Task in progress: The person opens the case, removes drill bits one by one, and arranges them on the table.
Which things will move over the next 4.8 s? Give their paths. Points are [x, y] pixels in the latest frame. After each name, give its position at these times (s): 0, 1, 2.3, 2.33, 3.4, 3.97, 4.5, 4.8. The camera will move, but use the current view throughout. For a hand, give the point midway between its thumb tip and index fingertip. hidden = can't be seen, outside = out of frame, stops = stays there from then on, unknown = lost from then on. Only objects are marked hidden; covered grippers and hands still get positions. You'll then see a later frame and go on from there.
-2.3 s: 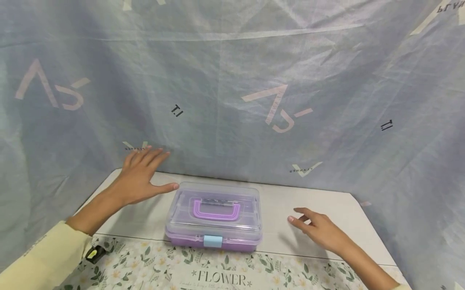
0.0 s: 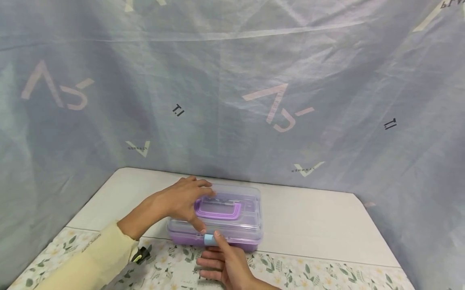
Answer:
left hand: [212, 214] [211, 214] [193, 208] [192, 208] [176, 215] [181, 221] [179, 220] [177, 212]
right hand: [212, 242] [211, 243] [216, 252] [216, 252] [254, 247] [266, 218] [256, 222] [255, 222]

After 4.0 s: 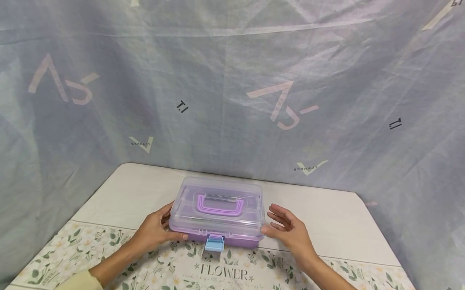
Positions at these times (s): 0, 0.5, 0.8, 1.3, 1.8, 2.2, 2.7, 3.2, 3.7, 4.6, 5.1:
purple plastic case with clear lid: [217, 212] [218, 213] [218, 213] [218, 213] [218, 211] [218, 210] [218, 211] [217, 218] [218, 229] [219, 233] [219, 235]
left hand: [184, 217] [181, 216] [180, 209] [181, 207] [182, 196] [183, 187] [182, 187] [179, 191] [178, 202] [180, 202] [183, 195]
right hand: [268, 216] [258, 219] [258, 220] [257, 218] [260, 209] [261, 201] [261, 201] [262, 206] [265, 219] [268, 221] [271, 211]

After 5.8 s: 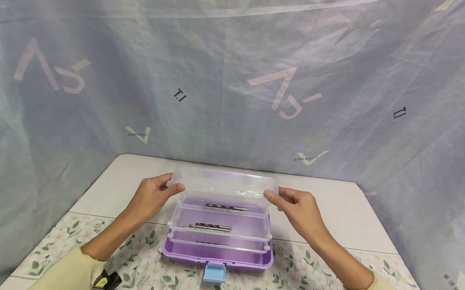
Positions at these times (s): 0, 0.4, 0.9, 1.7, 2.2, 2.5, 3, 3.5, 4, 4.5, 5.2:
purple plastic case with clear lid: [220, 222] [221, 218] [222, 214] [222, 214] [222, 215] [222, 216] [222, 217] [222, 217] [222, 217] [223, 215] [223, 212]
left hand: [181, 179] [185, 171] [186, 164] [190, 165] [190, 164] [189, 166] [189, 168] [189, 169] [190, 170] [187, 175] [172, 231]
right hand: [272, 191] [272, 179] [271, 165] [268, 164] [267, 167] [265, 169] [265, 171] [266, 172] [264, 174] [265, 176] [266, 181]

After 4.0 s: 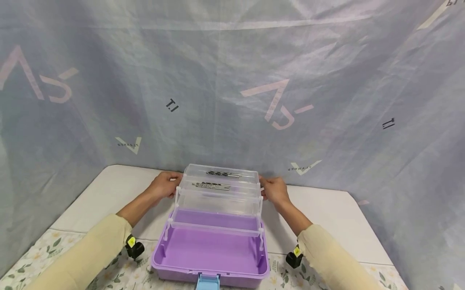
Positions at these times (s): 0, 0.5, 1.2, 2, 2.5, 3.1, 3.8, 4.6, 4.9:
left hand: [183, 178] [180, 183] [163, 241] [159, 250] [159, 250] [162, 242] stops
right hand: [258, 182] [259, 185] [260, 189] [259, 190] [259, 190] [260, 190] [259, 192] [251, 163] [242, 167]

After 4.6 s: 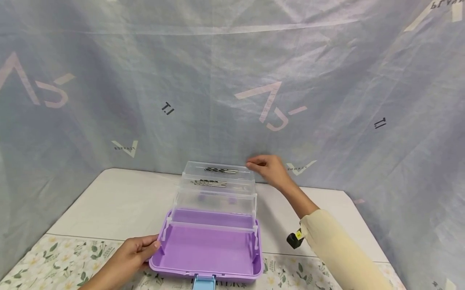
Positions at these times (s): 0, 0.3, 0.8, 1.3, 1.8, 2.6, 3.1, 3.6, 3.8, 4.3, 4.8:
black and silver drill bit: [222, 171] [222, 171] [222, 171] [222, 171] [222, 171] [221, 172] [221, 173] [223, 173] [225, 172] [230, 171] [237, 170]
right hand: [247, 164] [239, 168] [235, 172] [237, 172] [236, 175] [238, 177] [238, 176] [243, 174] [248, 172] [248, 175] [251, 172]

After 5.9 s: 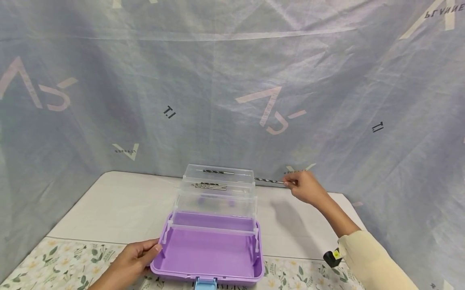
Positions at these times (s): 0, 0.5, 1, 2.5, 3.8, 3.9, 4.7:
black and silver drill bit: [272, 181] [282, 194] [285, 202] [282, 198] stops
right hand: [284, 183] [294, 197] [298, 203] [294, 201] [283, 191] [280, 189] [254, 172]

